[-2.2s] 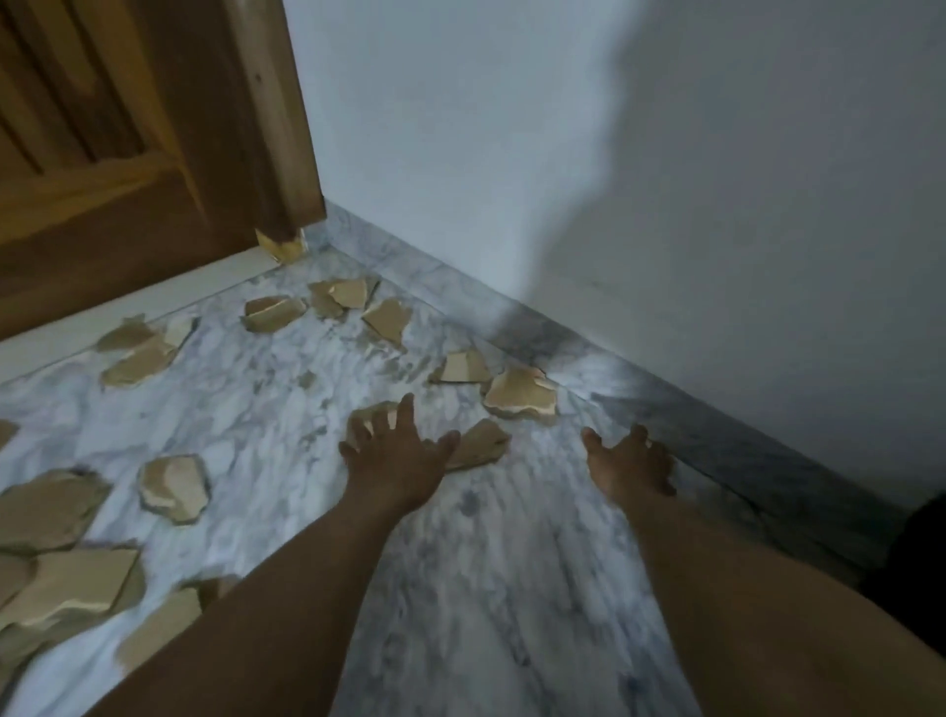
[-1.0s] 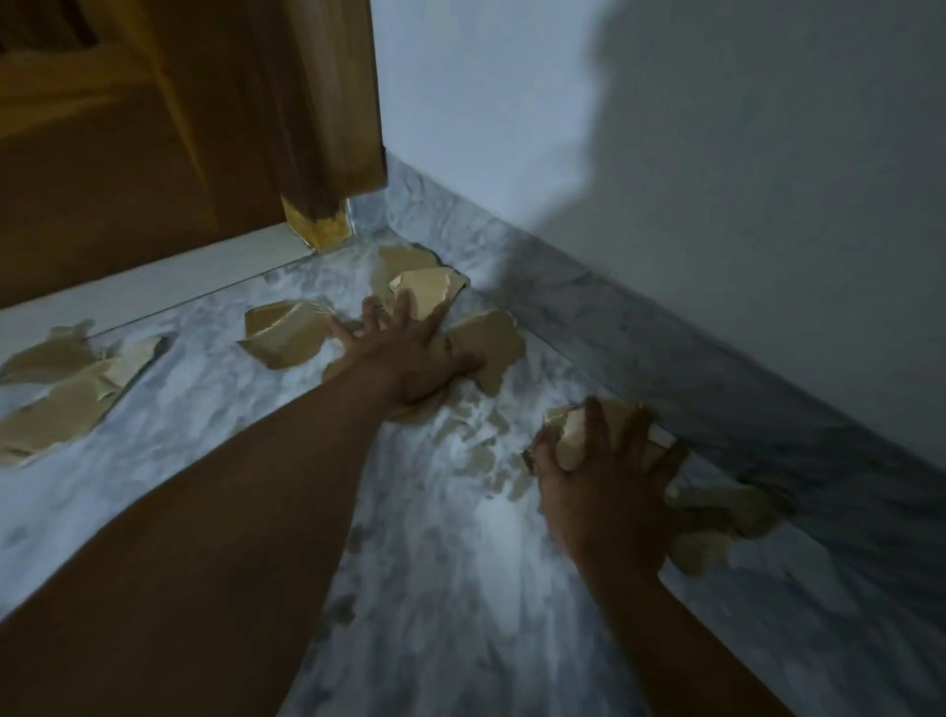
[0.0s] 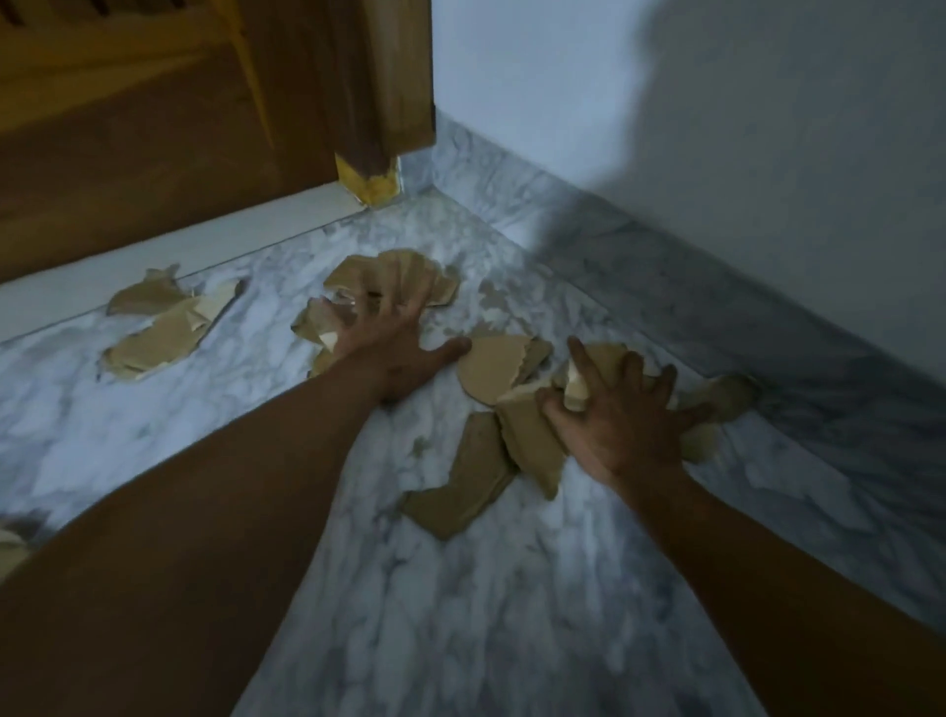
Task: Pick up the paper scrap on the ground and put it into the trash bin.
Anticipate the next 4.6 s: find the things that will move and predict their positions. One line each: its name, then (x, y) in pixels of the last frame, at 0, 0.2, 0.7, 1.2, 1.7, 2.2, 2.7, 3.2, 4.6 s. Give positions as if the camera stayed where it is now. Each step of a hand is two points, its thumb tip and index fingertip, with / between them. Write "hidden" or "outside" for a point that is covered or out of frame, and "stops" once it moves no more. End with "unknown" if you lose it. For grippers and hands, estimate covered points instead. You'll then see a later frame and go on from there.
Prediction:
bunch of torn cardboard with rounded piece: (495, 384) (492, 379) (466, 545) (480, 699) outside outside outside hidden hidden
left hand: (469, 337)/(428, 268) (466, 341)/(441, 294) (496, 660)/(441, 490) outside/(430, 574) outside/(361, 628) outside/(349, 705) outside unknown
right hand: (540, 385)/(582, 333) (546, 383)/(572, 337) (501, 518)/(537, 444) (568, 632)/(657, 515) outside/(606, 595) outside outside unknown

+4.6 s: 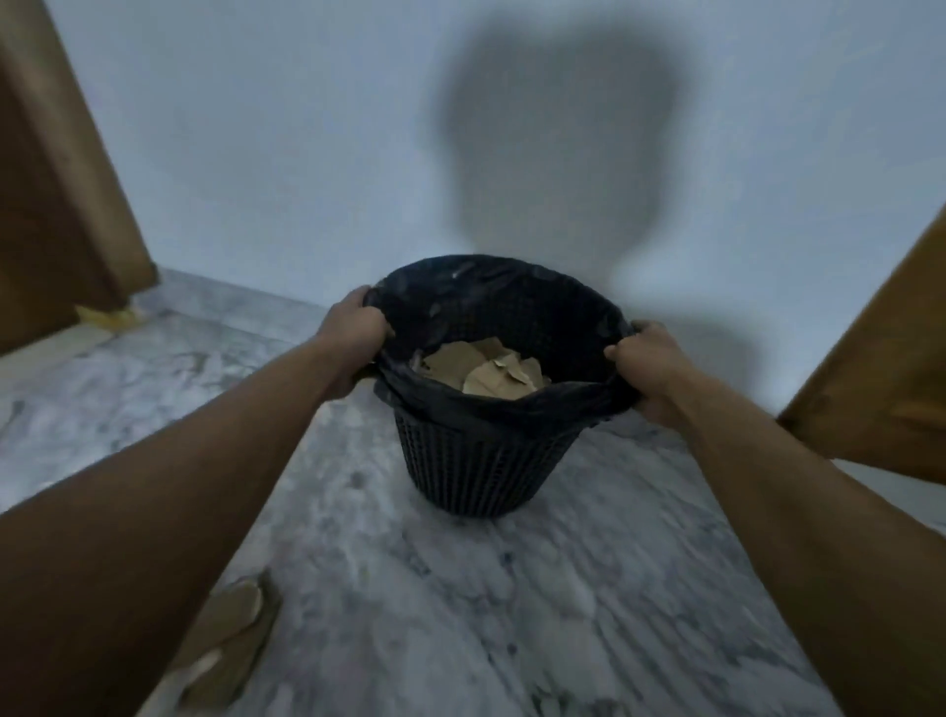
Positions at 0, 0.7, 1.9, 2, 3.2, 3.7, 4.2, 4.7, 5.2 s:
black mesh trash bin with liner: (491, 392) (225, 368) (245, 359) stops
bunch of torn cardboard with squarish pieces: outside outside outside outside outside outside outside outside (103, 222)
left hand: (378, 342)/(399, 304) (26, 324)/(45, 295) outside outside outside outside outside outside (49, 216)/(36, 199)
right hand: (613, 350)/(615, 335) (288, 313)/(300, 295) outside/(22, 574) outside outside outside outside outside (104, 198)/(130, 154)

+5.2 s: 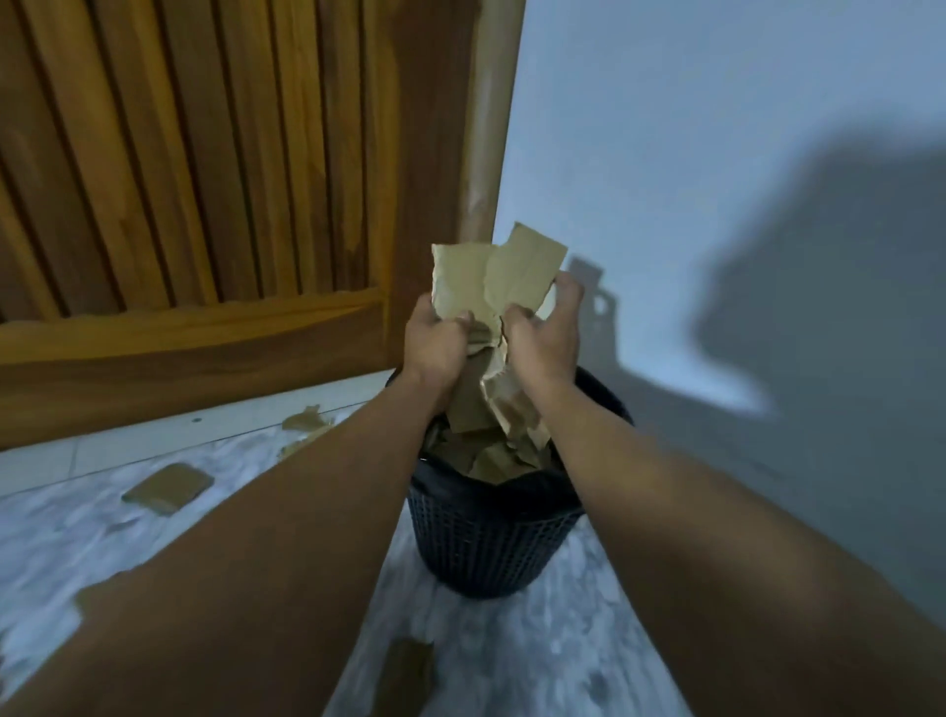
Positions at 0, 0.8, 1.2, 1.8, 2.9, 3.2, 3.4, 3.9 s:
bunch of torn cardboard with squarish pieces: (491, 325) (478, 435) (478, 435) hidden hidden hidden hidden hidden
bunch of small torn cardboard scraps: outside outside outside (181, 560) (131, 612) (21, 714) outside outside
left hand: (465, 320)/(462, 303) (272, 650)/(224, 597) (233, 710)/(171, 637) (212, 522)/(163, 475) (130, 590)/(124, 594) (8, 683)/(11, 650) outside outside
right hand: (510, 314)/(544, 278) (332, 503)/(350, 468) (284, 646)/(349, 586) (256, 482)/(290, 443) (186, 545)/(217, 534) (67, 667)/(118, 615) outside/(73, 624) outside

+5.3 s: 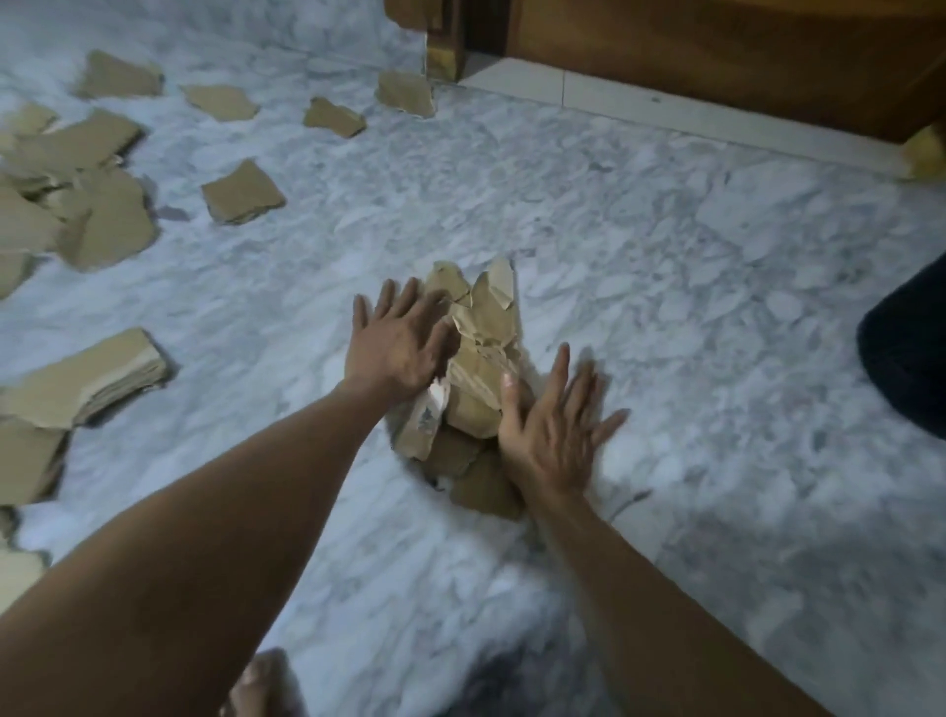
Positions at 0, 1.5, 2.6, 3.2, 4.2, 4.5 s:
bunch of small torn cardboard scraps: (466, 377) (421, 352) (574, 279) outside outside hidden
left hand: (451, 321)/(442, 293) (396, 338)/(357, 331) (559, 158)/(549, 151) outside (891, 88)/(861, 83) (576, 380)/(491, 297)
right hand: (511, 378)/(567, 350) (431, 344)/(486, 324) (597, 192)/(613, 156) outside outside (573, 242)/(583, 209)

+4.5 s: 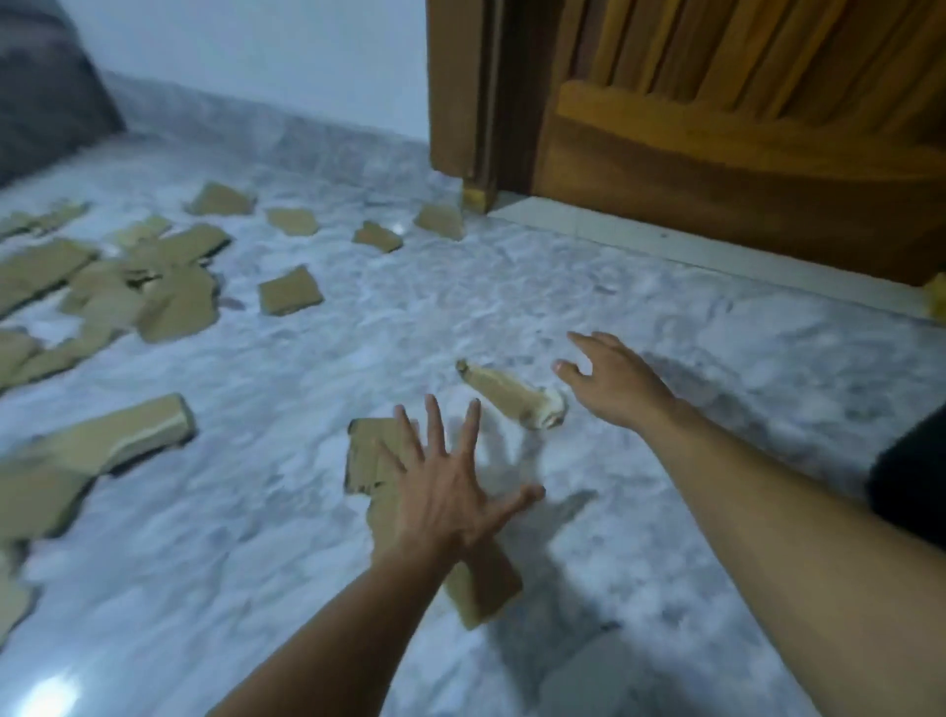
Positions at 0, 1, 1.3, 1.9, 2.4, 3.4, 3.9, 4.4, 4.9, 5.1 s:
bunch of cardboard scraps with thick corrugated piece: (89, 451) outside outside outside (92, 525) (276, 486) (350, 464) (354, 472) (350, 475) (363, 470)
left hand: (540, 488)/(473, 399) outside (94, 467)/(3, 430) (49, 452)/outside (183, 495)/(142, 477) (380, 558)/(316, 475) (377, 532)/(317, 462) (339, 589)/(273, 537) (331, 500)/(308, 489) (349, 476)/(298, 465)
right hand: (554, 357)/(570, 328) (161, 509)/(207, 423) (131, 482)/(186, 390) (167, 424)/(206, 367) (192, 497)/(246, 422) (355, 454)/(374, 411) (395, 453)/(423, 410) (400, 454)/(429, 414) (394, 454)/(421, 413) (392, 457)/(419, 416)

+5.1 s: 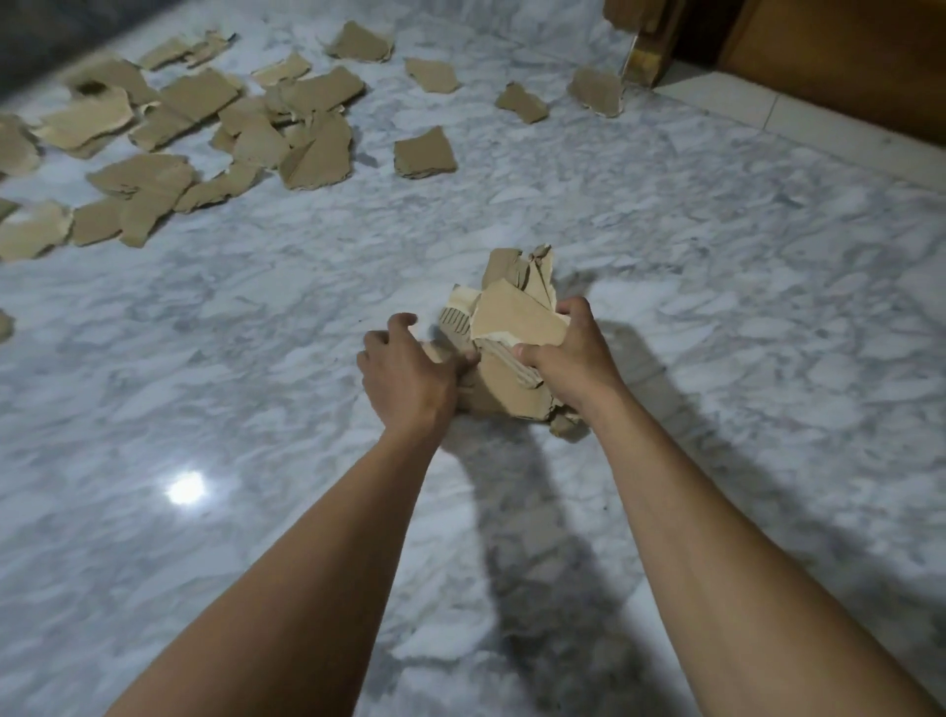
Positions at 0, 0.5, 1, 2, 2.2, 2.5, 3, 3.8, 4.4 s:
black mesh trash bin with liner: hidden hidden outside outside outside outside outside (702, 131) (688, 63)
bunch of cardboard scraps with thick corrugated piece: (506, 340) (523, 349) (770, 200) hidden hidden hidden hidden hidden hidden
left hand: (473, 351)/(422, 331) (497, 337)/(439, 357) (698, 184)/(693, 185) outside outside outside outside (589, 26)/outside (374, 13)/(365, 7)
right hand: (518, 341)/(550, 305) (533, 359)/(554, 331) (748, 212)/(821, 151) unknown

